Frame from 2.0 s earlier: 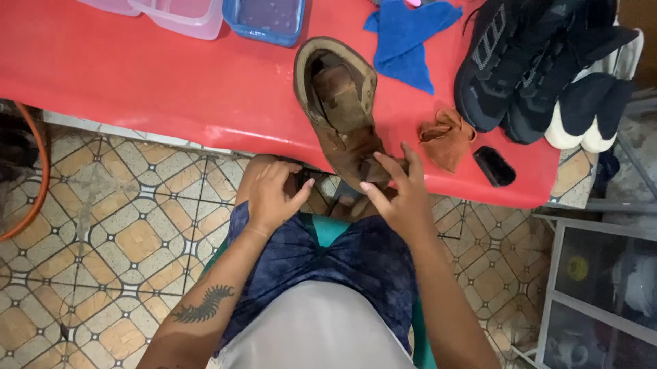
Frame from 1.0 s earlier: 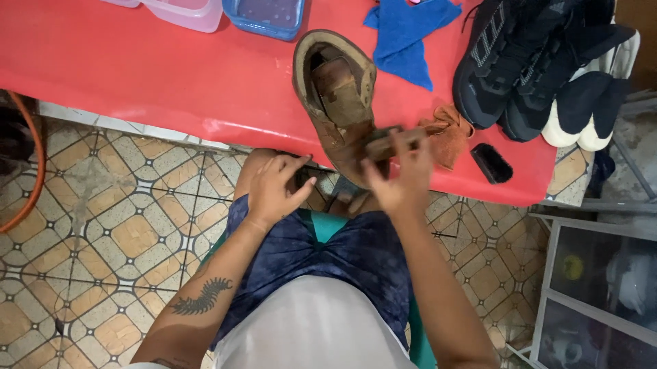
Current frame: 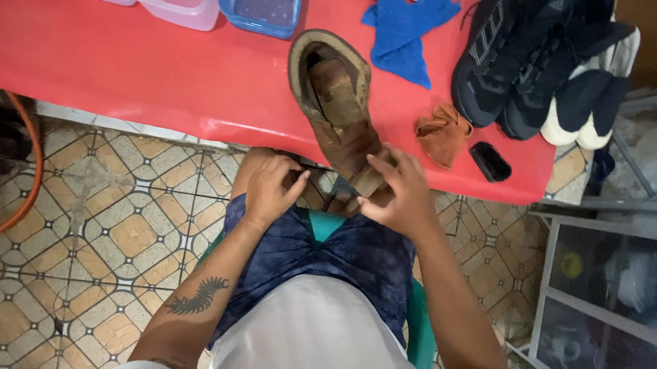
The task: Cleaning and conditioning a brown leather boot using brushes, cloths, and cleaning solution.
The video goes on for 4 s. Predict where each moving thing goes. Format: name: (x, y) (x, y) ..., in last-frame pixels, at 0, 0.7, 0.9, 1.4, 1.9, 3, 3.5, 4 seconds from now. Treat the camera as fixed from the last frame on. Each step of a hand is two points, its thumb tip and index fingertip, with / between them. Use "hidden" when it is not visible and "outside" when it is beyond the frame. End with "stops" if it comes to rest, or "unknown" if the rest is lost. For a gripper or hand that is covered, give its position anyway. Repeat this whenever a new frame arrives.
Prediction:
wooden shoe brush: (372, 176) (391, 181) (373, 195) (427, 149) outside outside outside outside
right hand: (360, 200)/(369, 156) (375, 200)/(404, 174) (360, 216)/(375, 184) (408, 167)/(443, 139) outside outside outside outside

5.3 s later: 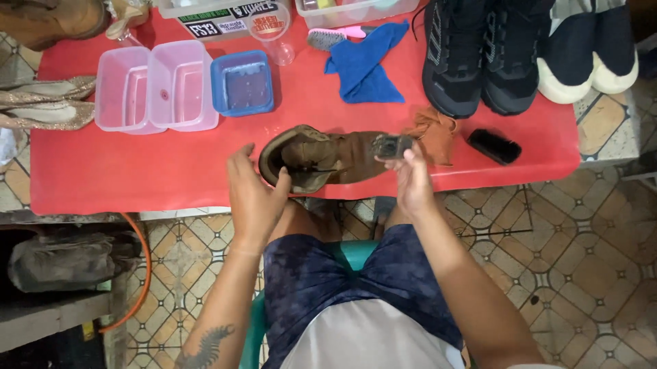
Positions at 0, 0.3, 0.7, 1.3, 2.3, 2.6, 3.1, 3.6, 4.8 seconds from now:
wooden shoe brush: (391, 147) (387, 145) (385, 151) (337, 159) (351, 161) (346, 161) (352, 153) (346, 144) (344, 145)
left hand: (281, 170)/(254, 144) (302, 166)/(282, 155) (310, 174)/(293, 158) (318, 141)/(298, 139) (315, 138)/(304, 137) (318, 139)/(308, 138) (322, 144)/(317, 141) (324, 147)/(323, 138) (316, 158)/(329, 148)
right hand: (408, 152)/(397, 135) (399, 153)/(391, 132) (393, 158)/(388, 137) (334, 172)/(346, 139) (342, 178)/(356, 145) (340, 180)/(351, 147) (346, 167)/(356, 139) (340, 153)/(354, 124) (337, 160)/(347, 130)

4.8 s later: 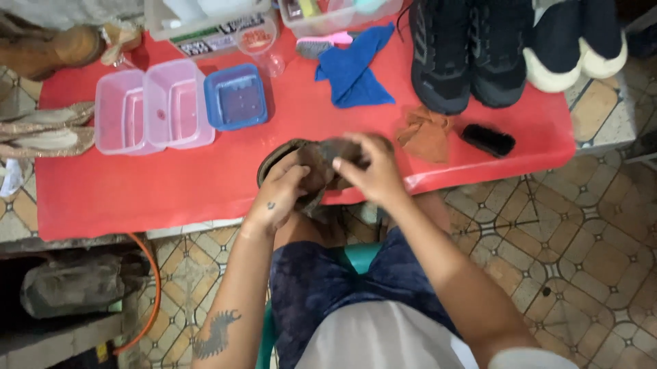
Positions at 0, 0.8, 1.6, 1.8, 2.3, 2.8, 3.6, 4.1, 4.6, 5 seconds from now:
wooden shoe brush: (340, 152) (353, 165) (349, 161) (341, 172) (335, 162) (342, 158) (334, 161) (325, 164) (339, 163) (332, 170)
left hand: (312, 166)/(325, 156) (298, 163)/(302, 161) (310, 159)/(299, 152) (318, 150)/(309, 148) (310, 152)/(311, 150) (313, 151)/(314, 160) (317, 146)/(316, 162) (315, 152)/(316, 152) (316, 153)/(322, 159) (309, 149)/(314, 151)
right hand: (333, 167)/(341, 137) (344, 186)/(351, 149) (345, 184)/(352, 140) (340, 195)/(346, 150) (335, 167)/(344, 137) (335, 172)/(349, 140) (329, 173)/(347, 139) (324, 180)/(336, 144) (331, 179)/(343, 143) (330, 184)/(342, 148)

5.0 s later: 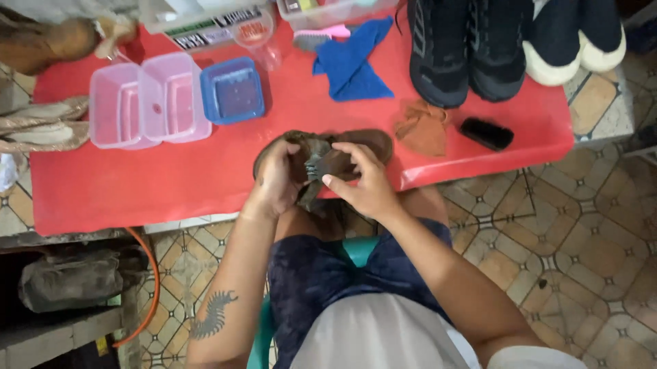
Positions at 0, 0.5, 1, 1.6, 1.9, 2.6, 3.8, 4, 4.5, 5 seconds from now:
wooden shoe brush: (328, 165) (345, 160) (333, 153) (335, 145) (333, 146) (324, 152) (352, 152) (399, 124) (377, 107) (377, 108)
left hand: (305, 144)/(310, 146) (302, 147)/(301, 145) (310, 150)/(303, 148) (318, 146)/(323, 150) (309, 131)/(322, 151) (294, 116)/(325, 139) (275, 123)/(308, 157) (307, 148)/(299, 142) (300, 177)/(289, 162) (298, 182)/(293, 167)
right hand: (326, 179)/(338, 144) (338, 181)/(347, 142) (328, 164)/(344, 130) (325, 155)/(345, 127) (322, 156)/(340, 126) (313, 163)/(328, 128) (351, 162)/(362, 135) (415, 118)/(402, 121) (400, 99)/(402, 96) (392, 104)/(400, 76)

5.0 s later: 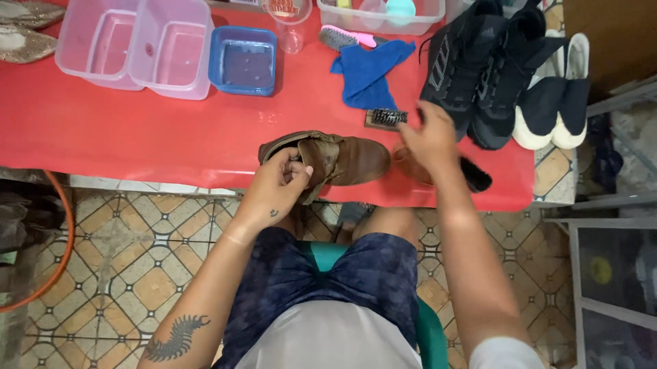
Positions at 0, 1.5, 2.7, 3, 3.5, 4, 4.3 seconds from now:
blue cloth: (370, 74) (429, 119) (340, 158) (355, 181) (352, 154) (347, 164) (370, 163)
left hand: (308, 171)/(301, 154) (330, 155)/(321, 152) (318, 119)/(336, 139) (328, 114)/(340, 136) (339, 113)/(341, 135) (325, 119)/(348, 141) (332, 113)/(346, 140)
right hand: (401, 121)/(415, 98) (461, 124)/(473, 99) (338, 181)/(325, 160) (380, 177)/(374, 177) (355, 158)/(342, 142) (380, 158)/(369, 151) (389, 167)/(386, 160)

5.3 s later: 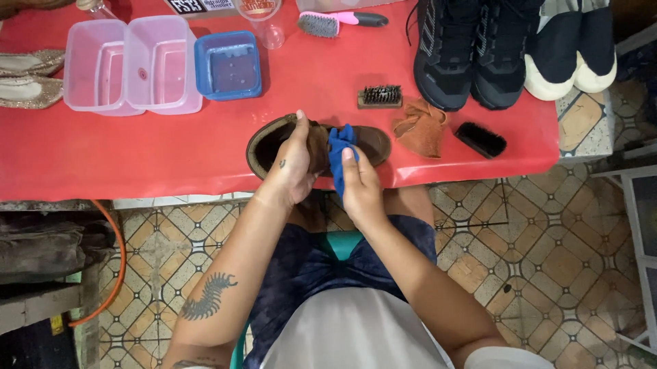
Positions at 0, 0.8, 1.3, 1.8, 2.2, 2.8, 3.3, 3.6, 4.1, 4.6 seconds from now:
blue cloth: (341, 152) (333, 148) (351, 137) (359, 118) (313, 60) (313, 70) stops
left hand: (307, 100)/(327, 128) (308, 100)/(329, 112) (327, 113)/(337, 134) (333, 145)/(316, 130) (301, 169)/(286, 112) (292, 163)/(291, 142) (289, 162)/(288, 141) (294, 160)/(291, 143) (296, 164)/(291, 145) (303, 189)/(281, 110)
right hand: (346, 147)/(338, 141) (350, 136)/(346, 126) (334, 151)/(334, 136) (363, 94)/(361, 86) (345, 56)/(362, 25) (358, 184)/(377, 133) (324, 168)/(318, 137) (324, 162)/(319, 132) (331, 152)/(327, 148) (328, 155)/(326, 139)

